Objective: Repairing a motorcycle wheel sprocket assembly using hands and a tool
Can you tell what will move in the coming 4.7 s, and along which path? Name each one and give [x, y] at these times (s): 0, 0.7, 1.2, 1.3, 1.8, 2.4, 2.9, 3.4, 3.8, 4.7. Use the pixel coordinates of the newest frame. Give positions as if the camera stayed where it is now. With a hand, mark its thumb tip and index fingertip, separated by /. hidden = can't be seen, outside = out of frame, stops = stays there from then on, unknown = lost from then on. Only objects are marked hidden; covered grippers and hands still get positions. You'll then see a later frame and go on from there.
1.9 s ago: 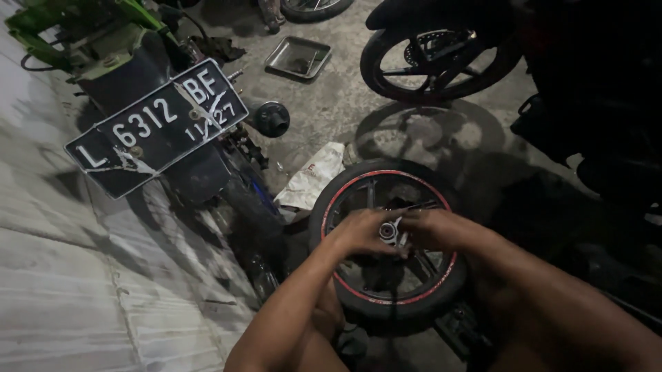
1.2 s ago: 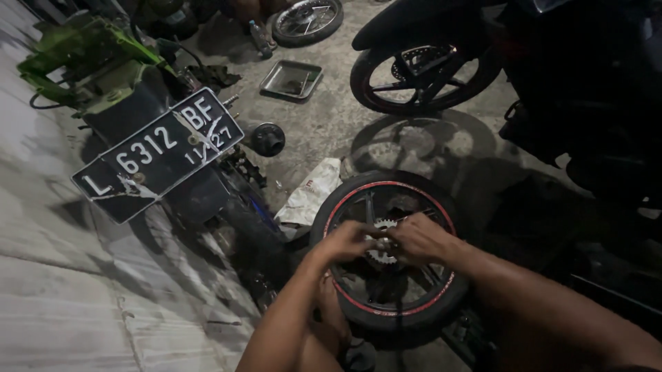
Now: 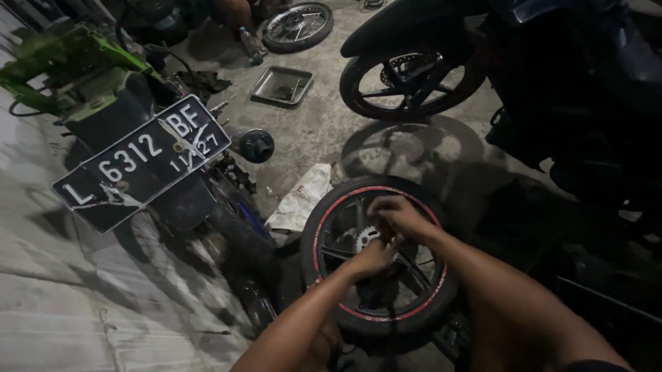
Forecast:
small metal hand tool: [391, 241] [392, 233] [392, 235] [394, 236] [390, 231] [390, 228] [383, 230] [384, 226] [392, 237] [398, 248]
left hand: [397, 246]/[396, 250] [393, 234]/[397, 246] [400, 236]/[395, 248] [404, 243]/[400, 243] [401, 241]/[394, 232] [396, 232]/[396, 231] [391, 232]/[389, 230] [397, 212]/[407, 222] [405, 239]/[391, 226] [406, 253]/[382, 234]
right hand: [381, 215]/[368, 215] [402, 192]/[395, 200] [414, 235]/[390, 222] [408, 236]/[389, 224] [404, 229]/[387, 220] [402, 230]/[407, 226] [400, 246]/[391, 218] [377, 224]/[374, 219] [387, 234]/[383, 236] [396, 199]/[396, 204]

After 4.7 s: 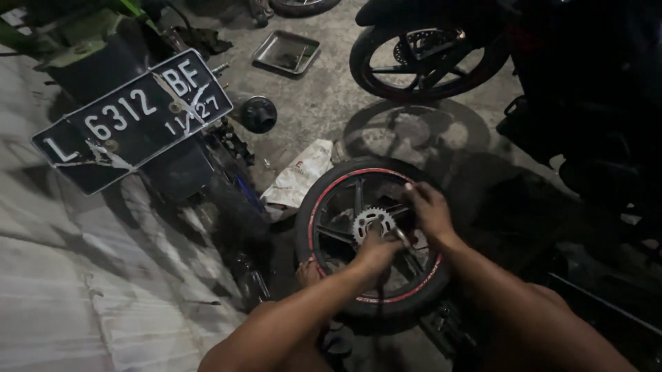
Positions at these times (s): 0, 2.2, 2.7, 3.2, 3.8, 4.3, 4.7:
small metal hand tool: [403, 239] [411, 255] [411, 255] [411, 255] [394, 232] [388, 226] [387, 223]
right hand: [407, 188]/[405, 193] [399, 180]/[397, 173] [404, 201]/[402, 185] [412, 220]/[410, 207] [387, 226]/[392, 218] [383, 227]/[381, 228] [391, 225]/[381, 225]

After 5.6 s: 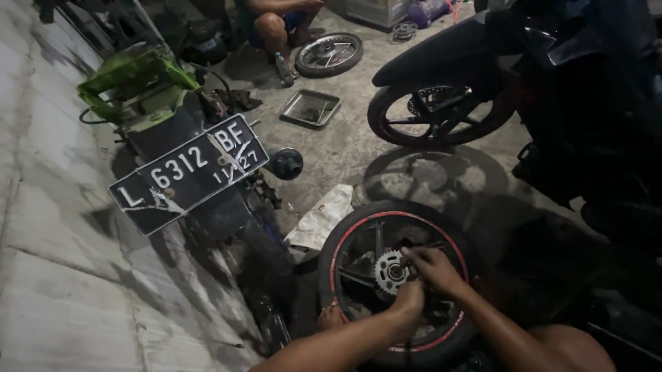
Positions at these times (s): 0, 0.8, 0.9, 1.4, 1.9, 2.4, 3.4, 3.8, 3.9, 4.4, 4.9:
small metal hand tool: [411, 269] [410, 258] [409, 260] [405, 275] [408, 272] [416, 281] [414, 276] [414, 273] [411, 270] [411, 277] [409, 281]
left hand: [425, 283]/[439, 287] [412, 261]/[415, 270] [412, 266]/[410, 272] [408, 291]/[394, 287] [407, 281]/[402, 270] [418, 300]/[418, 286] [412, 292]/[405, 282] [414, 293]/[405, 258] [411, 293]/[398, 251] [392, 280]/[391, 246] [402, 295]/[406, 259]
right hand: [410, 252]/[406, 264] [405, 253]/[404, 250] [405, 255]/[403, 252] [424, 296]/[410, 280] [429, 283]/[415, 274] [431, 287]/[413, 270] [423, 287]/[404, 272] [425, 288]/[404, 275] [426, 286]/[406, 271] [414, 296]/[406, 272] [421, 293]/[411, 270]

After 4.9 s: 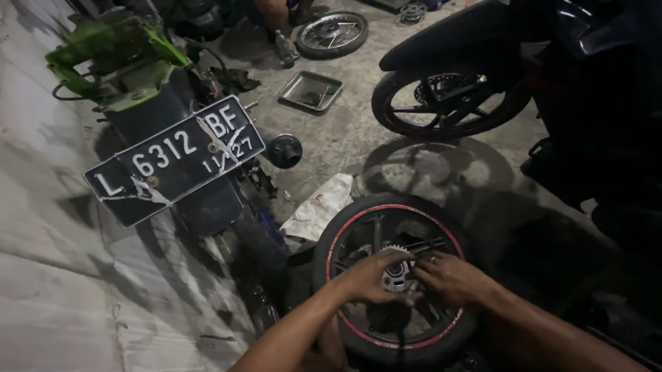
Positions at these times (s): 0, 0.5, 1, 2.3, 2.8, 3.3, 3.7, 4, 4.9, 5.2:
small metal hand tool: [413, 283] [402, 265] [404, 249] [409, 245] [412, 250] [406, 253] [399, 250] [404, 262] [410, 251] hidden
left hand: [404, 297]/[411, 260] [398, 283]/[400, 271] [400, 284]/[402, 273] [414, 271]/[406, 268] [422, 261]/[425, 263] [429, 285]/[420, 286] [415, 279]/[420, 268] [401, 288]/[404, 276] [421, 273]/[417, 276] [426, 278]/[422, 280]
right hand: [422, 294]/[414, 269] [408, 272]/[410, 260] [402, 246]/[421, 259] [410, 259]/[395, 244] [402, 240]/[406, 247] [405, 239]/[393, 239] [401, 238]/[393, 239] [404, 253]/[399, 244] [401, 231]/[398, 230] [392, 245]/[387, 241]

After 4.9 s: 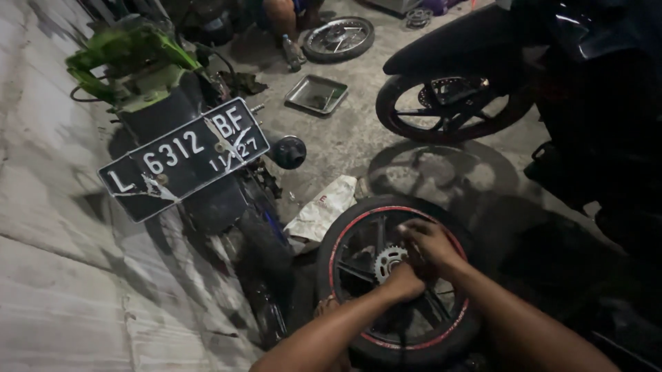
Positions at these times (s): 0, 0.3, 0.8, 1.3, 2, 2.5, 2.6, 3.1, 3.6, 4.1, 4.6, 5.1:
small metal hand tool: [412, 254] hidden hidden hidden hidden hidden hidden hidden hidden [406, 262] [403, 251] [395, 238]
left hand: [422, 276]/[419, 279] [428, 280]/[424, 283] [430, 272]/[425, 274] [433, 271]/[427, 273] [433, 271]/[425, 273] [440, 264]/[431, 266] [442, 261]/[433, 264] [426, 268]/[418, 271] [411, 281]/[414, 279] [403, 253]/[402, 256] [401, 245]/[393, 224] [400, 232]/[382, 219]
right hand: [402, 234]/[399, 233] [395, 248]/[389, 245] [391, 238]/[388, 241] [393, 222]/[396, 232] [395, 225]/[394, 225] [393, 232]/[390, 232] [394, 235]/[394, 233] [399, 230]/[396, 224] [396, 233]/[395, 245] [393, 237]/[390, 236] [395, 221]/[396, 225] [388, 221]/[384, 233]

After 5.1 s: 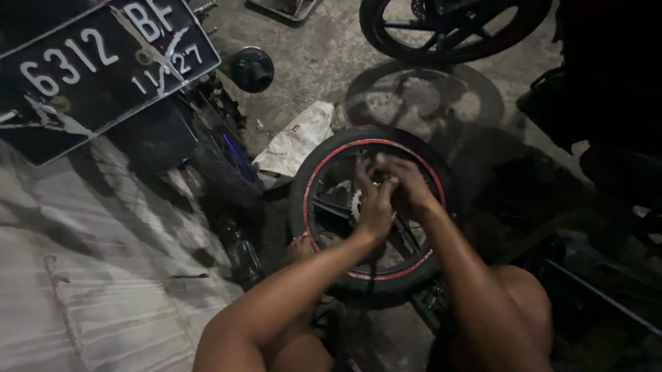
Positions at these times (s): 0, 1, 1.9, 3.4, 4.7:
small metal hand tool: [385, 181] hidden hidden [379, 194] [382, 182]
left hand: [393, 176]/[372, 158] [395, 200]/[404, 192] [396, 218]/[398, 200] [336, 157]/[366, 155] [339, 135]/[373, 147]
right hand: [379, 161]/[373, 173] [395, 140]/[401, 158] [387, 181]/[398, 194] [378, 187]/[386, 209] [372, 182]/[375, 186]

